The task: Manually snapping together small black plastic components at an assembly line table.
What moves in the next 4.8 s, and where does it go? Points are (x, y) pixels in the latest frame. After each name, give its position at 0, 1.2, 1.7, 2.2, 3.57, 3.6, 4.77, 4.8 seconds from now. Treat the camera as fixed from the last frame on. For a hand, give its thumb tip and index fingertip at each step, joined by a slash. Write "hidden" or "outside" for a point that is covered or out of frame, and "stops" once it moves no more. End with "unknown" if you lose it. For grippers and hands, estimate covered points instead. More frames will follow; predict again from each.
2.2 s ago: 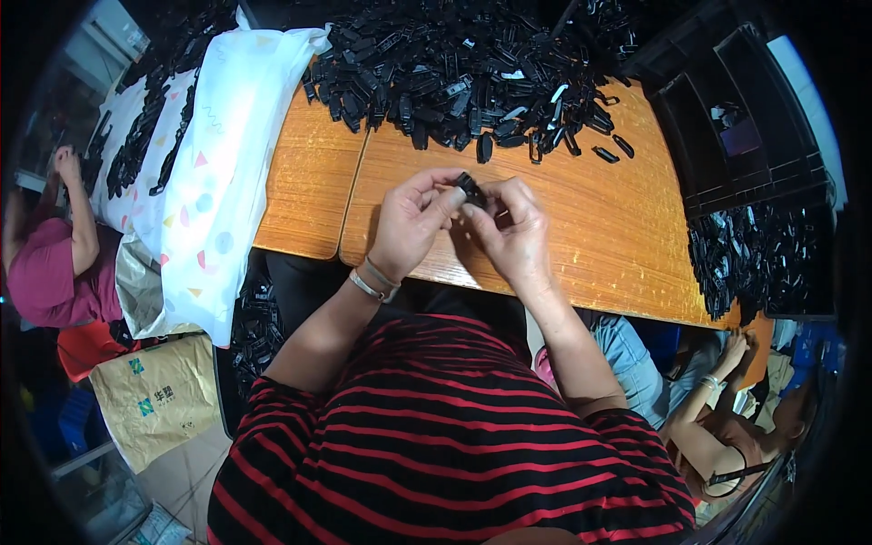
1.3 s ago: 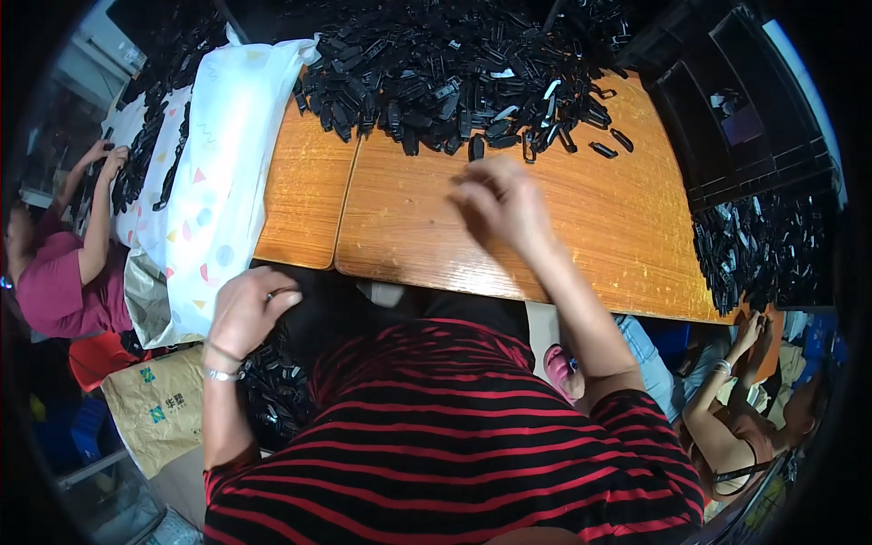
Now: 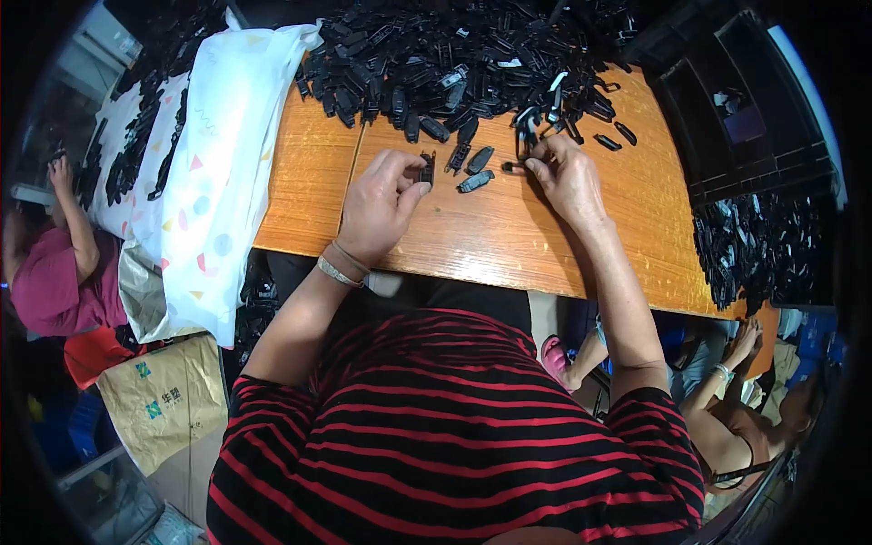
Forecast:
black plastic clip body: (428, 169) (440, 156) (448, 161) (447, 164) hidden hidden hidden hidden
black plastic loop frame: (516, 168) hidden (520, 175) (520, 175) (520, 175) (520, 175) (440, 153) (438, 153)
left hand: (423, 185)/(422, 168) (436, 164)/(437, 144) (440, 170)/(446, 153) (437, 173)/(442, 153) (298, 270)/(295, 271) (294, 267)/(292, 262) (428, 175)/(431, 161) (427, 176)/(430, 159)
right hand: (535, 162)/(542, 155) (488, 164)/(473, 145) (467, 173)/(461, 156) (464, 186)/(467, 162) (441, 227)/(446, 203) (465, 213)/(470, 192) (451, 178)/(460, 152) (448, 181)/(458, 156)

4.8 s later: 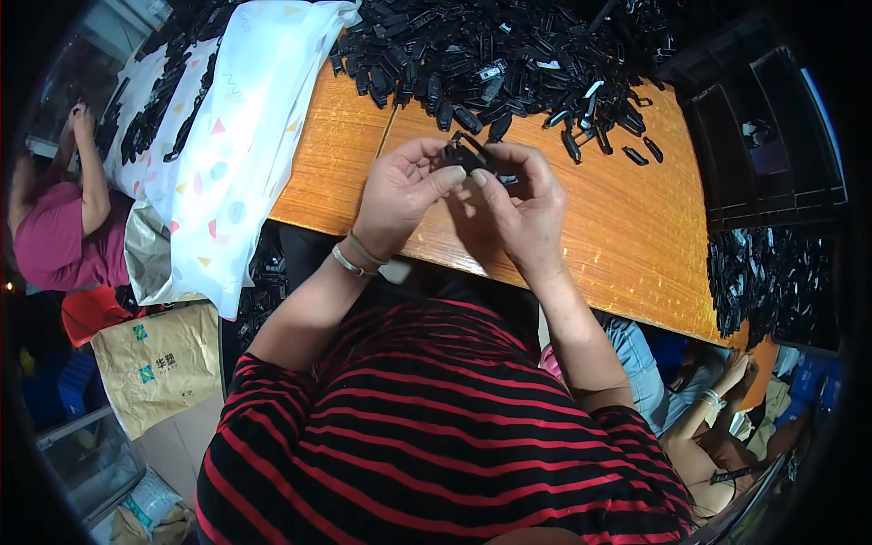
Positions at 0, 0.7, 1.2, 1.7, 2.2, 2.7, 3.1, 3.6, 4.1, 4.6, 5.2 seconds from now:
black plastic clip body: (459, 159) (452, 159) (440, 204) hidden hidden hidden hidden hidden hidden hidden hidden
black plastic loop frame: (470, 144) (468, 165) hidden hidden hidden hidden hidden hidden hidden hidden hidden
black plastic clip body: (501, 175) (501, 175) (501, 175) (501, 175) (501, 175) (496, 181) (493, 163) (493, 156) (483, 164) (482, 194) (461, 209)
black plastic loop frame: hidden hidden hidden hidden (550, 138) (529, 164) (540, 141) (511, 161) (499, 170) hidden hidden
left hand: (456, 166)/(460, 150) (458, 174)/(464, 146) (436, 173)/(454, 193) (299, 256)/(297, 242) (507, 177)/(501, 164) (498, 191)/(499, 172) (491, 167)/(495, 152) (487, 165)/(491, 145) (484, 178)/(491, 149) (478, 190)/(487, 177) (459, 216)/(463, 198)
right hand: (477, 174)/(489, 151) (469, 187)/(481, 168) (417, 218)/(442, 168) (473, 208)/(477, 185) (551, 147)/(563, 140) (531, 180)/(553, 177) (547, 148)/(548, 132) (505, 174)/(516, 151) (489, 185)/(498, 165) (458, 206)/(474, 161) (444, 225)/(448, 164)

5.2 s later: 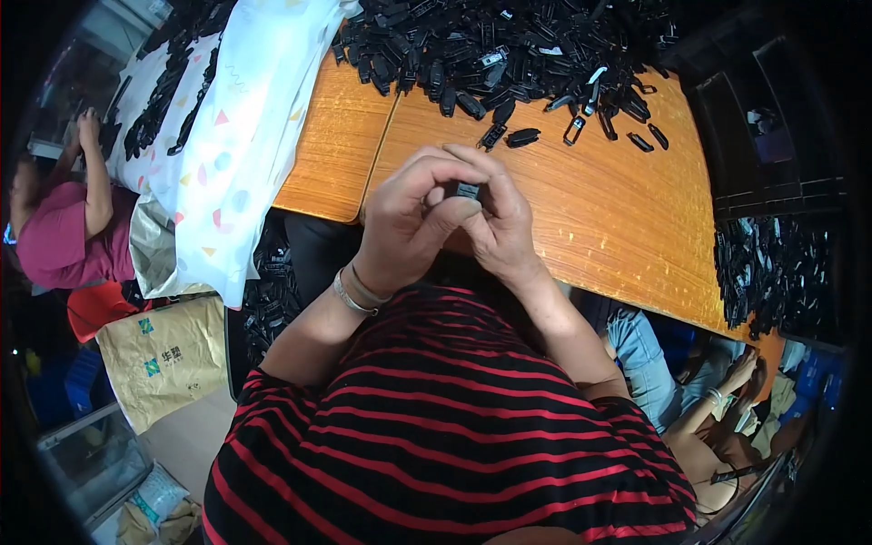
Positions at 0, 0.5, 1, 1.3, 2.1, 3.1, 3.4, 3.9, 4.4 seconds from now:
black plastic clip body: (466, 191) (414, 189) hidden hidden hidden hidden hidden hidden hidden
black plastic clip body: (492, 136) (492, 136) (492, 136) (498, 130) (504, 145) (501, 162) (493, 177) hidden hidden
black plastic loop frame: (574, 129) (574, 129) (577, 129) (568, 133) (557, 169) (519, 156) hidden hidden hidden
left hand: (465, 196)/(468, 179) (403, 181)/(418, 169) (348, 183)/(348, 170) (496, 145)/(490, 122) (499, 148)/(501, 134) (498, 166)/(508, 144) (476, 164)/(489, 157) (288, 228)/(288, 227) (516, 138)/(532, 133)
right hand: (449, 206)/(452, 146) (423, 210)/(411, 164) (576, 142)/(571, 128) (577, 139)/(571, 123) (557, 181)/(562, 161) (493, 180)/(520, 146) (464, 192)/(486, 144) (497, 178)/(503, 152) (598, 136)/(603, 126)

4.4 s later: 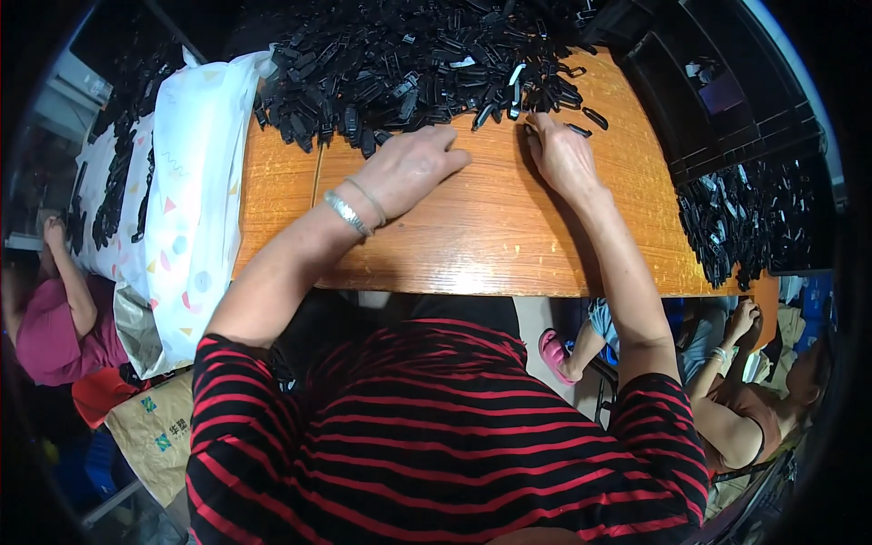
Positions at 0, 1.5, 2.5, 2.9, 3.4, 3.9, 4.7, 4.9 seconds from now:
black plastic loop frame: (531, 127) (454, 199) hidden hidden hidden hidden hidden hidden
black plastic clip body: (390, 143) (390, 143) (390, 143) (396, 147) (404, 152) (411, 178) (402, 174) (401, 181)
black plastic loop frame: hidden hidden hidden (486, 145) (467, 158) (438, 173) (421, 173) (418, 181)
black plastic loop frame: hidden hidden hidden (472, 130) (449, 137) stops
left hand: (443, 164)/(460, 154) (440, 194)/(448, 172) (272, 252)/(269, 242) (389, 146)/(394, 132) (405, 166)/(399, 153) (409, 188)/(409, 162) (400, 187)/(401, 163) (400, 191)/(403, 166)
right hand: (533, 136)/(536, 124) (449, 207)/(458, 181) (491, 127)/(490, 115) (492, 148)/(497, 136) (458, 171)/(469, 162) (440, 184)/(435, 162) (423, 190)/(421, 165) (420, 198)/(419, 173)

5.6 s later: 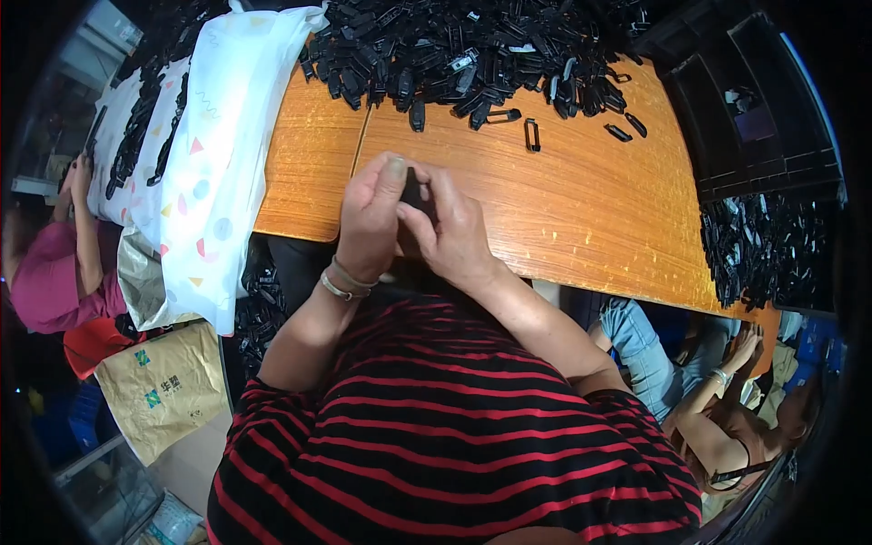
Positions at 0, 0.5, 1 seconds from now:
black plastic loop frame: (503, 116) (500, 120) (476, 161)
left hand: (398, 160)/(421, 181) (289, 237)/(290, 223) (436, 120)/(421, 107)
right hand: (399, 209)/(410, 166) (503, 133)/(501, 115) (487, 164)/(483, 155)

